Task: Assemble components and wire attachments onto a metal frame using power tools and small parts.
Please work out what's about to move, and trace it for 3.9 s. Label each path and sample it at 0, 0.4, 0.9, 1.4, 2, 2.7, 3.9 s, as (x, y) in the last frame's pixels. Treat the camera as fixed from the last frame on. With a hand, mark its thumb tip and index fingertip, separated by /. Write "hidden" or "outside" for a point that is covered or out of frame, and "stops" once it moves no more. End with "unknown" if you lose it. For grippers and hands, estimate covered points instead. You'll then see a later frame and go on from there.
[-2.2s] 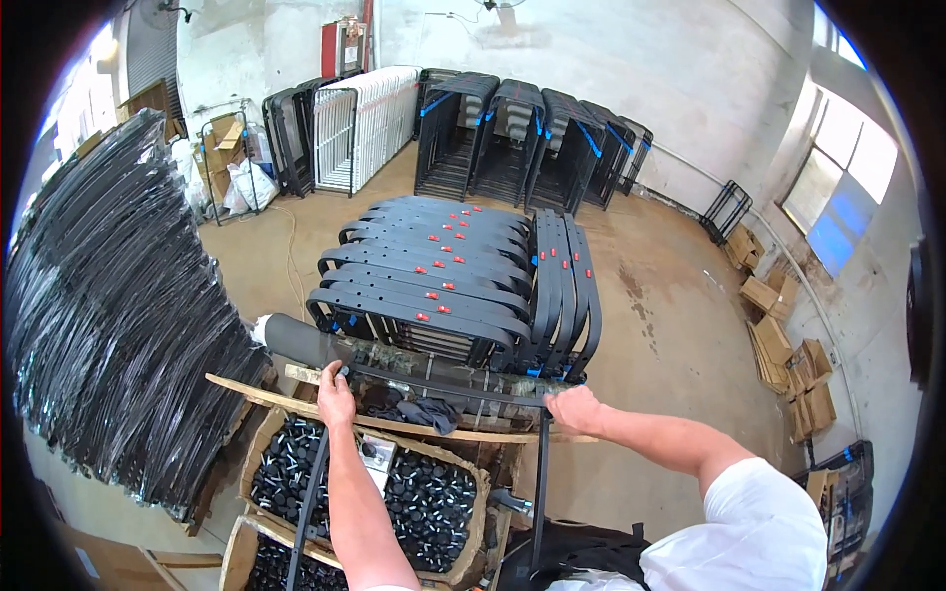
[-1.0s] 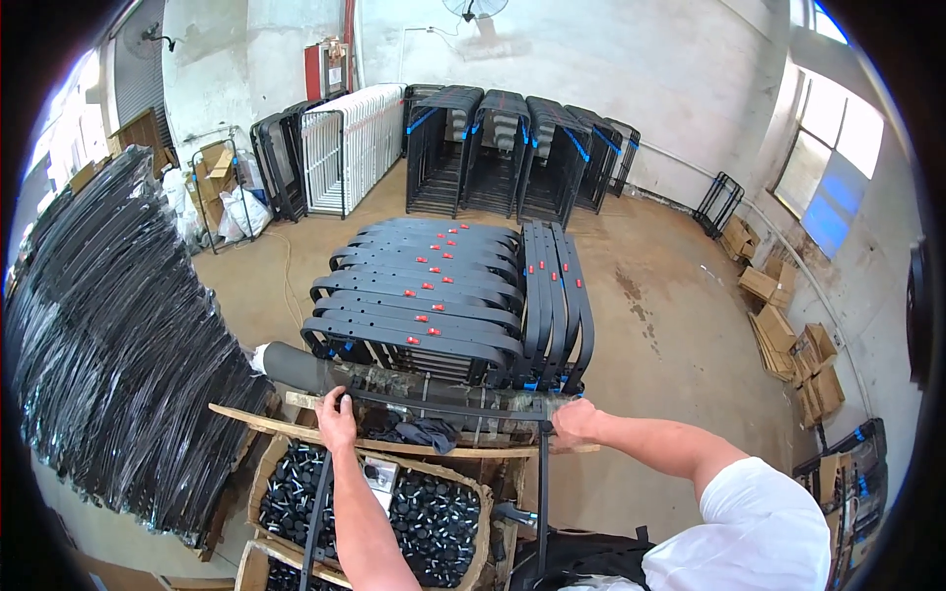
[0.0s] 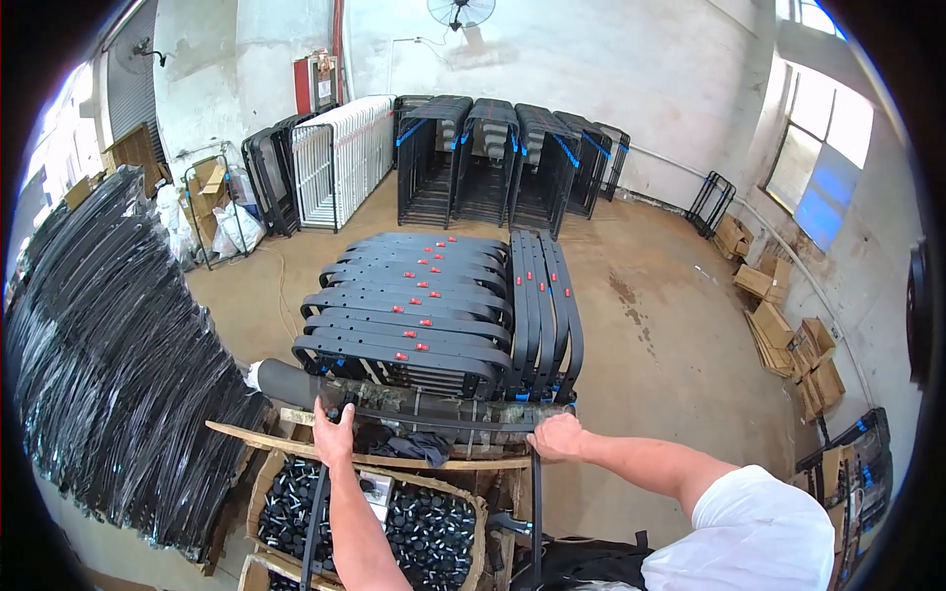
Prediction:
black metal U-shaped frame with blue clips: (315, 525) (307, 532) (314, 524) (312, 529) (313, 527) outside outside
left hand: (349, 408)/(316, 399) (335, 422)/(308, 411) (338, 417)/(310, 413) (338, 420)/(308, 407) (340, 420)/(322, 421) (265, 467)/(258, 467) (299, 523)/(307, 532)
right hand: (532, 440)/(548, 442) (526, 443)/(543, 446) (524, 443)/(540, 446) (524, 444)/(543, 446) (529, 443)/(548, 444) (533, 434)/(555, 435) (343, 409)/(345, 396)

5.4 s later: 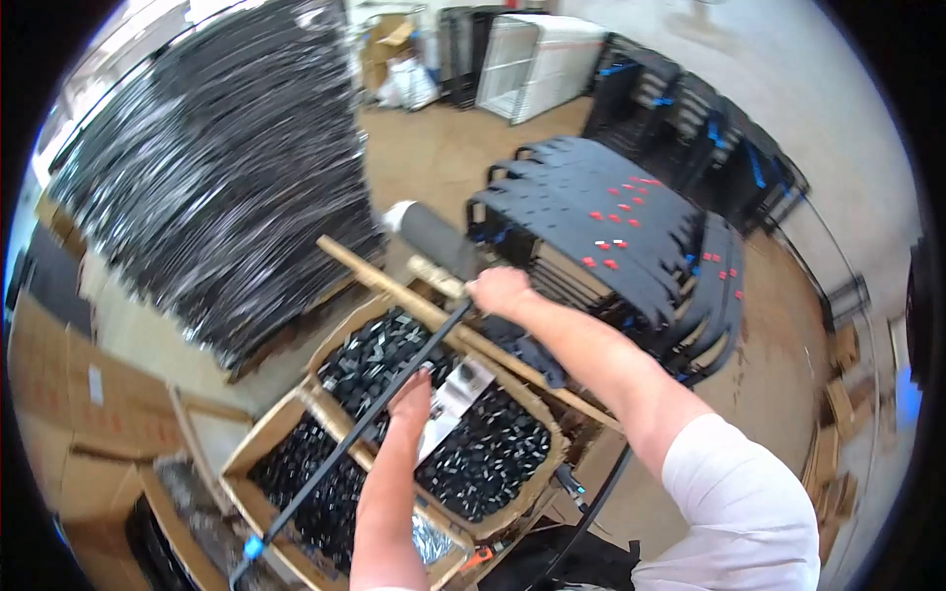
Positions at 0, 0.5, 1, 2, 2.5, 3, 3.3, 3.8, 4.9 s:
black metal U-shaped frame with blue clips: (362, 424) (401, 409) (401, 409) (401, 409) (370, 485) (357, 477) (347, 476) (350, 471) (330, 452)
black knob with threaded bolt: hidden hidden hidden (572, 507) (595, 528) (605, 555) (603, 539) hidden hidden
left hand: (429, 382)/(428, 379) (415, 388)/(417, 381) (418, 393)/(405, 388) (499, 575)/(488, 567) (522, 589)/(512, 572) (538, 572)/(528, 556) (538, 567)/(537, 555) (539, 576)/(539, 564) (551, 570)/(533, 565)
right hand: (480, 291)/(495, 293) (547, 417)/(554, 418) (584, 484)/(584, 480) (575, 516)/(567, 497) (598, 532)/(591, 519) (607, 563)/(604, 547) (605, 549)/(602, 531) (451, 467)/(433, 456) (340, 427)/(330, 420)

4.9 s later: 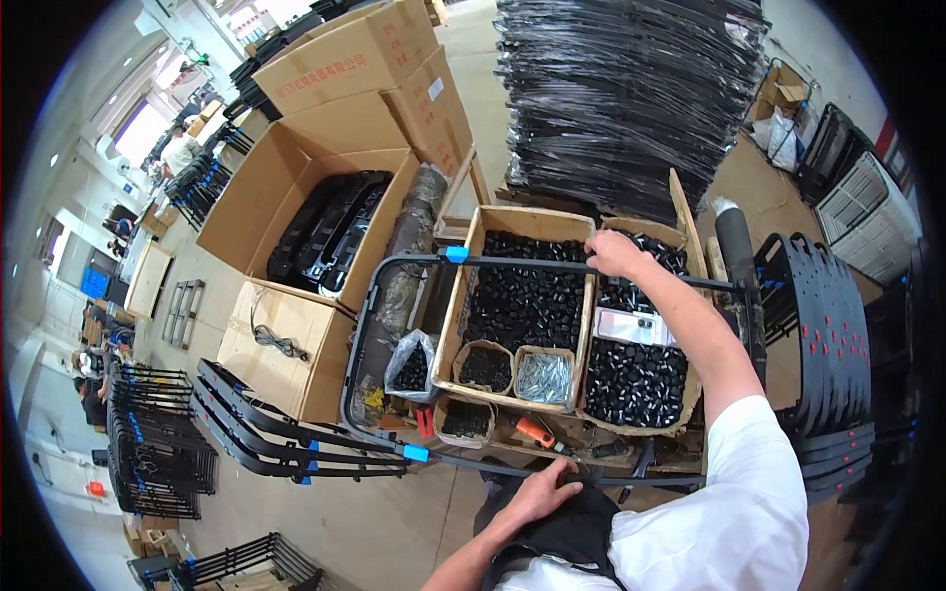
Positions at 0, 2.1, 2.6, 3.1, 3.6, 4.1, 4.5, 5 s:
black metal U-shaped frame with blue clips: (569, 267) (522, 266) (552, 260) (563, 264) (566, 264) (573, 267) (572, 266) (562, 261)
left hand: (578, 486)/(572, 471) (597, 446)/(604, 435) (572, 481)/(581, 462) (574, 481)/(570, 465) (586, 489)/(573, 464) stops

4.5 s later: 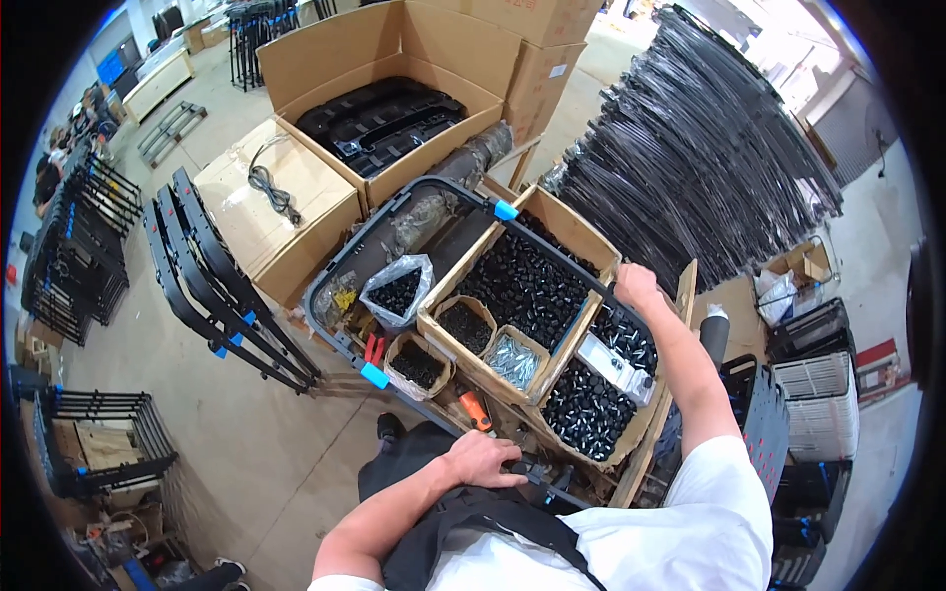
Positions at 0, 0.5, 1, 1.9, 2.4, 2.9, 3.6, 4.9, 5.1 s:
black metal U-shaped frame with blue clips: (585, 276) (579, 268) (578, 268) (565, 265) (578, 271) (574, 267) (584, 271) stops
left hand: (522, 474)/(512, 454) (523, 476)/(512, 457) (525, 479)/(512, 460) (517, 475)/(529, 456) (440, 431)/(438, 412) (427, 421)/(430, 417) (434, 423)/(435, 418) (397, 378)/(400, 366) (399, 373)/(394, 371)
right hand: (624, 284)/(625, 283) (612, 285)/(615, 276) (606, 277)/(622, 281) (601, 300)/(616, 294) (515, 481)/(531, 472) (527, 492)/(539, 483) (539, 490)/(543, 489) (605, 285)/(623, 301) (600, 287)/(606, 290)

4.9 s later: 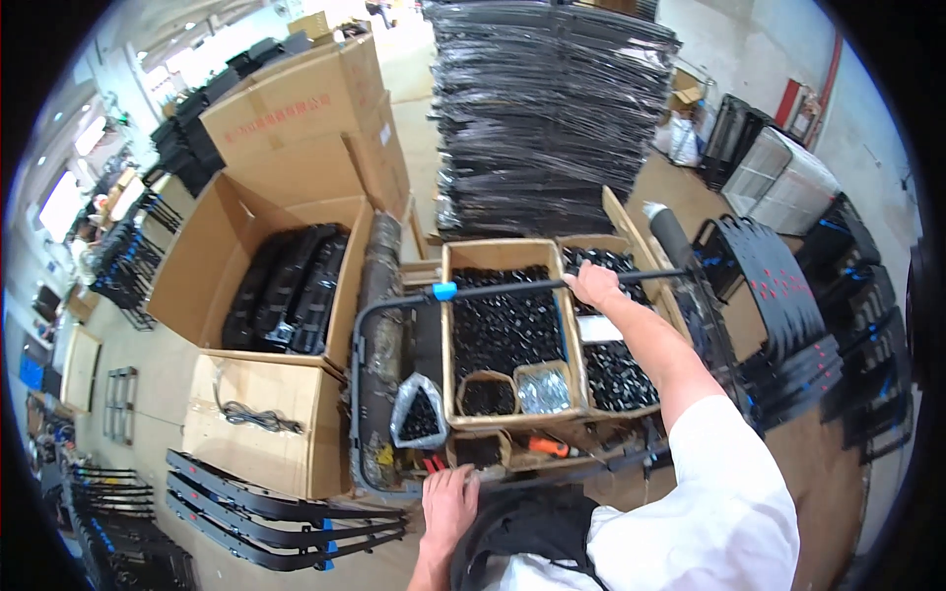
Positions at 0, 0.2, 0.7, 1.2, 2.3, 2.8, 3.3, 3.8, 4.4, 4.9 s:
left hand: (481, 480)/(475, 470) (478, 475)/(472, 475) (461, 465)/(456, 469) stops
right hand: (566, 278)/(588, 277) (563, 281)/(568, 278) (545, 278)/(553, 279) (543, 267)/(549, 269) (546, 269)/(560, 265) (564, 277)/(564, 265) stops

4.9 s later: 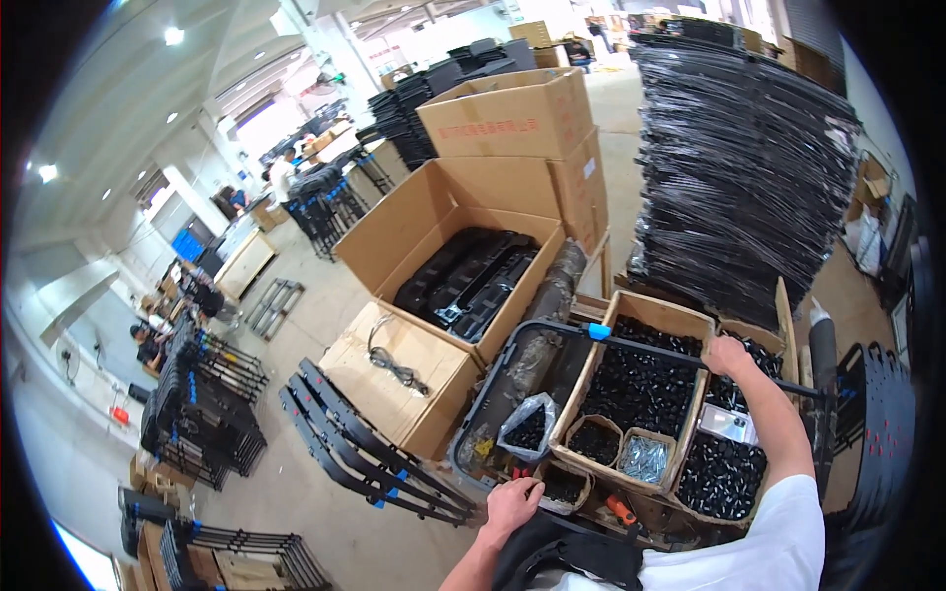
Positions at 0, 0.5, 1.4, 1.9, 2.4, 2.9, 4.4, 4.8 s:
black knob with threaded bolt: hidden hidden (601, 443) (574, 453) (572, 444) (573, 437) (594, 443) (575, 462)
left hand: (541, 486)/(538, 484) (547, 487)/(543, 486) (586, 451)/(589, 445) (567, 454)/(569, 455) (569, 448)/(573, 451) (568, 439)/(572, 443) (569, 456)/(573, 449) (561, 438)/(565, 436)
right hand: (712, 360)/(715, 355) (716, 354)/(718, 353) (598, 456)/(609, 432) (576, 468)/(579, 452) (576, 460)/(578, 450) (576, 453)/(577, 442) (598, 449)/(599, 437) (584, 458)/(579, 456)

